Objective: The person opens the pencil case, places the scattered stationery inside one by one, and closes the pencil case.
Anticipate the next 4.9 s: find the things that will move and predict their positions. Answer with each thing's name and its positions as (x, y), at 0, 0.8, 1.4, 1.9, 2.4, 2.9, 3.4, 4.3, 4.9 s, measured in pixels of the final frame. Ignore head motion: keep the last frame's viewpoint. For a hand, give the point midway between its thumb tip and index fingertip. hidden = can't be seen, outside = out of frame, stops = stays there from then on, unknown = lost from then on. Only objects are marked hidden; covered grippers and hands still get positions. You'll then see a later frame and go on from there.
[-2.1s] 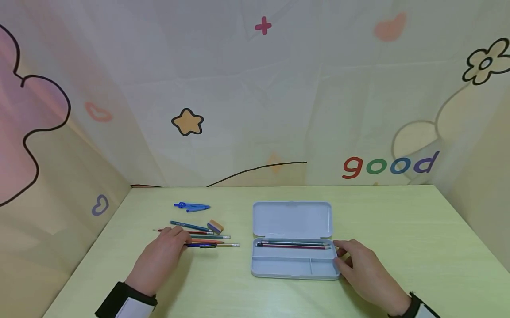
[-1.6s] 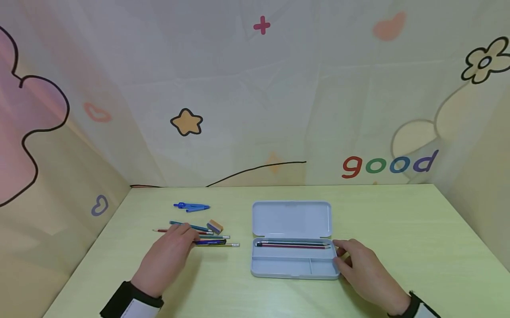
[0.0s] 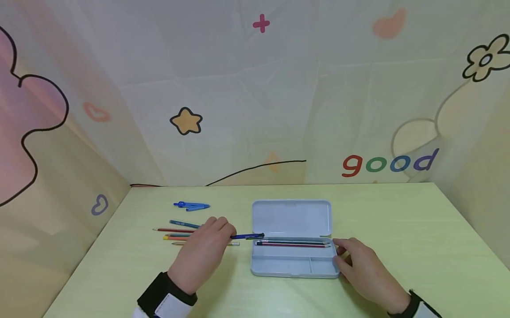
dark blue pen: (237, 237) (258, 236) (272, 237) (280, 240) (288, 243) (293, 245) (296, 245) (299, 248) (300, 248)
left hand: (236, 234) (256, 234) (267, 234) (274, 235) (282, 236) (287, 237) (290, 237) (294, 238) (295, 238)

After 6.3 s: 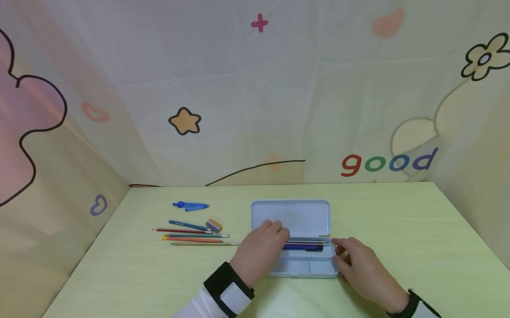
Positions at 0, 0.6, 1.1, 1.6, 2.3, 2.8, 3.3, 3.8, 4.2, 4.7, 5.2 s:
left hand: (283, 235) (270, 234) (257, 235) (239, 235) (213, 235) (202, 237) stops

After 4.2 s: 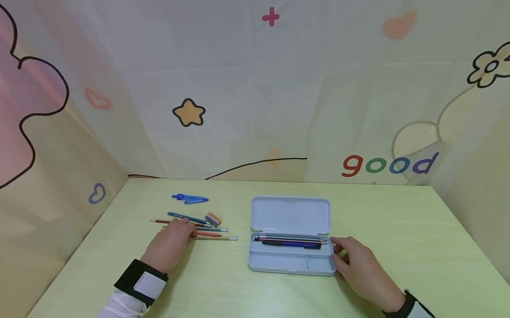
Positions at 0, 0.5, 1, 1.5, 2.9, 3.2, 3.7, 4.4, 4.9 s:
gold pencil with white eraser: (204, 238) (205, 236) (204, 237) (206, 235) (226, 232) (231, 233) (240, 232) (258, 233) (272, 233)
left hand: (202, 233) (202, 232) (199, 233) (201, 231) (218, 229) (222, 229) (229, 229) (242, 230) (253, 231)

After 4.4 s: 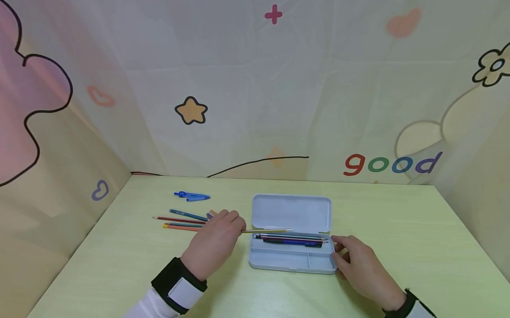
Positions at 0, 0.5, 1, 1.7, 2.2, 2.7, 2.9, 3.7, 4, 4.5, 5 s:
gold pencil with white eraser: (258, 231) (273, 231) (283, 234) (292, 239) (295, 242) (296, 244) stops
left hand: (243, 227) (254, 229) (263, 230) (273, 232) (279, 234) (281, 234) stops

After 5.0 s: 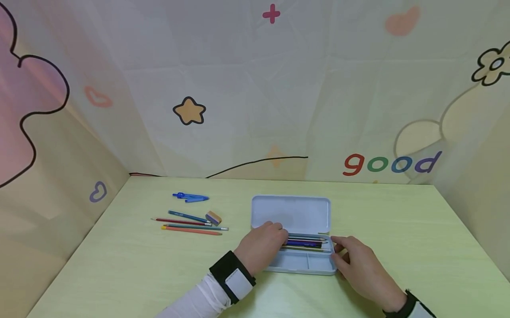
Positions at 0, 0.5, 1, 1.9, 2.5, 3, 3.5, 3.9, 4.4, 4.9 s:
left hand: (283, 237) (279, 235) (263, 234) (213, 226) (199, 226) stops

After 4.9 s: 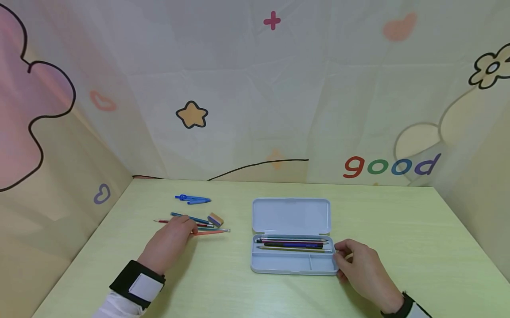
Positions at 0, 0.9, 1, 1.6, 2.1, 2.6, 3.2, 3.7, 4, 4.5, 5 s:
orange pencil with yellow eraser: (198, 234) (211, 233) (212, 233) (220, 232) (229, 230) (243, 229) (258, 228) (269, 229) (275, 231) (282, 233) (289, 235)
left hand: (202, 230) (213, 230) (214, 231) (223, 227) (229, 227) (241, 225) (255, 225) (260, 226) (267, 226) (273, 227) (280, 230)

